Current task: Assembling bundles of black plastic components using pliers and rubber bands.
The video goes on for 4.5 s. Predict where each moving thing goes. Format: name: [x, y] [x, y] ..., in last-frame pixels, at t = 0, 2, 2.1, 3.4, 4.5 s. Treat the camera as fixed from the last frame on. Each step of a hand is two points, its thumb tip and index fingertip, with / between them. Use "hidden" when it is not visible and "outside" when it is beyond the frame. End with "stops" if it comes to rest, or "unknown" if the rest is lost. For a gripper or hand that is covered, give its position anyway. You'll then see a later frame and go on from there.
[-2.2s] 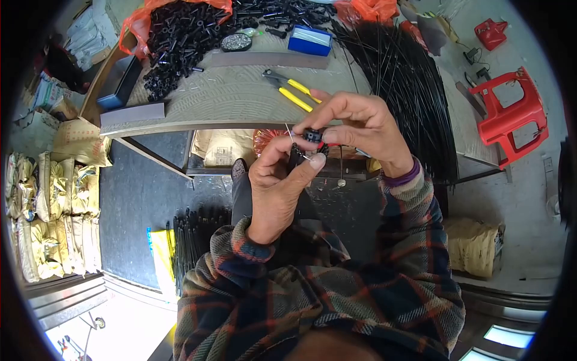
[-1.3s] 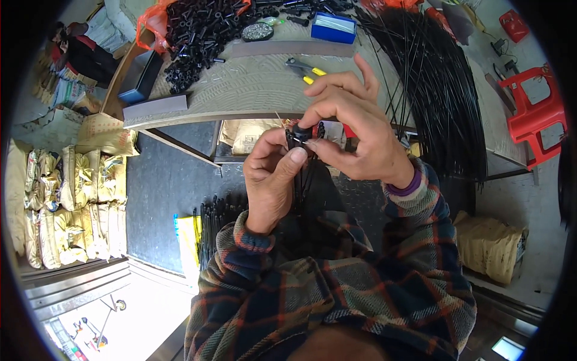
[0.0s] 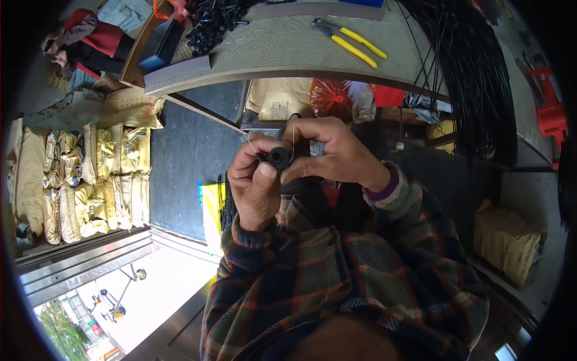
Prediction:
yellow-handled end-cutting pliers: [348, 40] [348, 40] [348, 40] [330, 101] [354, 141]
black plastic hub with wired ribs: [278, 158] [288, 181] [290, 182] [288, 149] [298, 156]
left hand: [267, 165]/[274, 149] [309, 186]/[300, 162] [313, 189]/[304, 165] [280, 156]/[306, 155] [296, 160]/[306, 138]
right hand: [286, 182]/[292, 157] [306, 178]/[298, 169] [306, 180]/[298, 170] [312, 152]/[310, 139] [369, 148]/[375, 137]

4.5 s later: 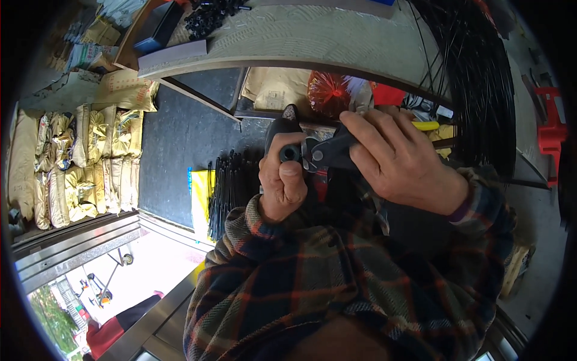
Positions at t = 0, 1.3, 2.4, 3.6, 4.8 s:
yellow-handled end-cutting pliers: [352, 147] [366, 174] [355, 153] outside [335, 115]
black plastic hub with wired ribs: [290, 155] [308, 174] [299, 164] [262, 140] [283, 155]
left hand: [288, 161]/[299, 136] [331, 212]/[340, 156] [325, 193]/[320, 146] [252, 140]/[288, 131] [269, 155]/[299, 139]
right hand: [365, 152]/[372, 141] [387, 192]/[382, 169] [380, 163]/[371, 143] outside [296, 158]/[305, 143]

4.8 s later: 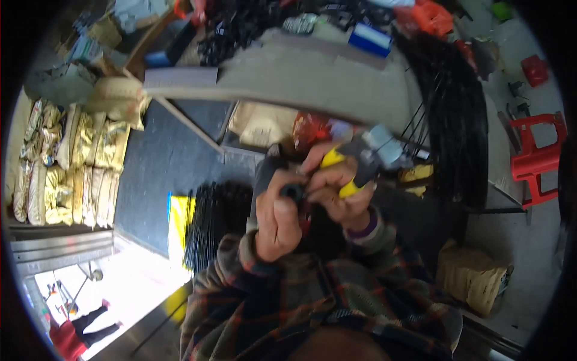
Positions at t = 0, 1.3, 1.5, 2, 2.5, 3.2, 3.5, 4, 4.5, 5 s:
yellow-handled end-cutting pliers: [350, 167] [332, 160] [333, 153] [329, 153] [318, 164] [328, 145] [326, 150] [318, 182] [338, 178] [319, 174]
black plastic hub with wired ribs: [292, 193] [280, 189] [281, 188] [277, 182] [271, 188] [277, 185] [274, 185] [261, 182] [253, 182] [258, 187]
left hand: [284, 193]/[303, 181] [268, 193]/[292, 178] [273, 195]/[294, 179] [270, 186]/[287, 169] [265, 192]/[285, 176] [270, 193]/[288, 170] [275, 193]/[282, 164] [248, 188]/[276, 169] [236, 191]/[273, 171] [245, 195]/[273, 172]
right hand: [303, 196]/[310, 184] [291, 190]/[298, 178] [291, 188]/[297, 177] [286, 183]/[293, 173] [285, 187]/[293, 177] [292, 182]/[295, 173] [280, 182]/[286, 175] [348, 174]/[335, 166] [362, 176]/[354, 166] [342, 163]/[333, 146]

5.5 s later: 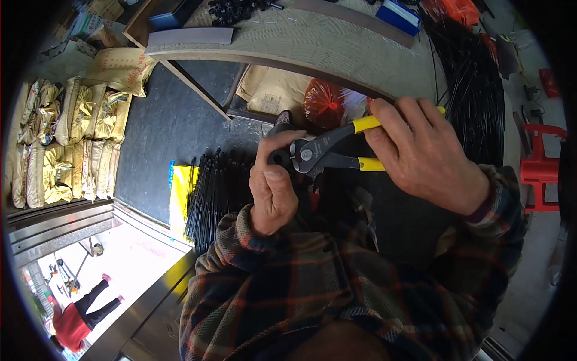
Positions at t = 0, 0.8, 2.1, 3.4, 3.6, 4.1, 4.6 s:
yellow-handled end-cutting pliers: [352, 146] [373, 183] [405, 61] stops
black plastic hub with wired ribs: [279, 160] [299, 179] hidden hidden hidden hidden hidden
bundle of thin black ribs: hidden hidden hidden [465, 67] [459, 79] [445, 81] [441, 82]
left hand: [271, 168]/[298, 136] [285, 182]/[322, 171] [235, 153]/[221, 135] [419, 76]/[413, 59] [452, 101]/[444, 89] [457, 79]/[453, 82] [446, 73]/[445, 78]
right hand: [386, 138]/[386, 122] [390, 200]/[379, 189] [447, 83]/[470, 87] [461, 77]/[465, 68] [459, 75]/[463, 72] [480, 72]/[474, 77] [456, 98]/[458, 94]

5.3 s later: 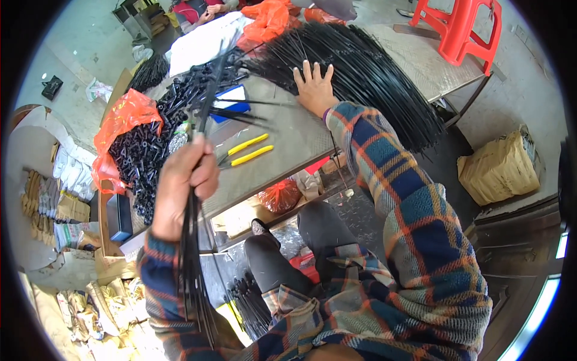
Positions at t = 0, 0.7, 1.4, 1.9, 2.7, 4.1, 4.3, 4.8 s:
bundle of thin black ribs: [196, 176] [115, 107] [183, 164] [203, 177] [195, 158] [189, 161] [177, 174] [198, 170]
left hand: [198, 132]/[211, 149] [109, 74]/[117, 86] [151, 135]/[171, 129] [171, 150]/[178, 156] [170, 142]/[199, 136] [177, 138]/[184, 140] [164, 147]/[177, 150] [176, 142]/[196, 135]
right hand: [300, 96]/[297, 67] [139, 154]/[146, 154] [186, 175]/[183, 185] [206, 175]/[208, 175] [214, 150]/[215, 159] [205, 139]/[211, 131] [231, 42]/[234, 51] [206, 161]/[210, 159]

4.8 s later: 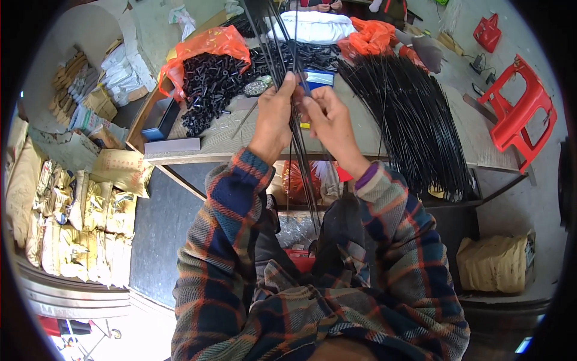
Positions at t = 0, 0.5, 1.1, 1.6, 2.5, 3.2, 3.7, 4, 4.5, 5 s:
bundle of thin black ribs: [292, 104] [292, 104] [296, 107] [302, 106] [265, 99] [278, 120] [243, 163] [269, 131] [267, 139] [264, 156]
left hand: [289, 74]/[304, 80] [297, 85]/[303, 68] [303, 92]/[315, 82] [299, 88]/[313, 81] [278, 92]/[284, 80] [293, 101]/[299, 88] [247, 138]/[249, 123] [269, 171]/[278, 166] [258, 108]/[266, 87] [279, 170]/[284, 134]
right hand: [305, 100]/[306, 102] [303, 113]/[300, 113] [302, 115]/[300, 119] [308, 110]/[306, 111] [363, 21]/[368, 31] [289, 144]/[277, 152] [265, 207]/[256, 216] [284, 169]/[270, 180] [272, 172]/[265, 174] [289, 188]/[291, 186]

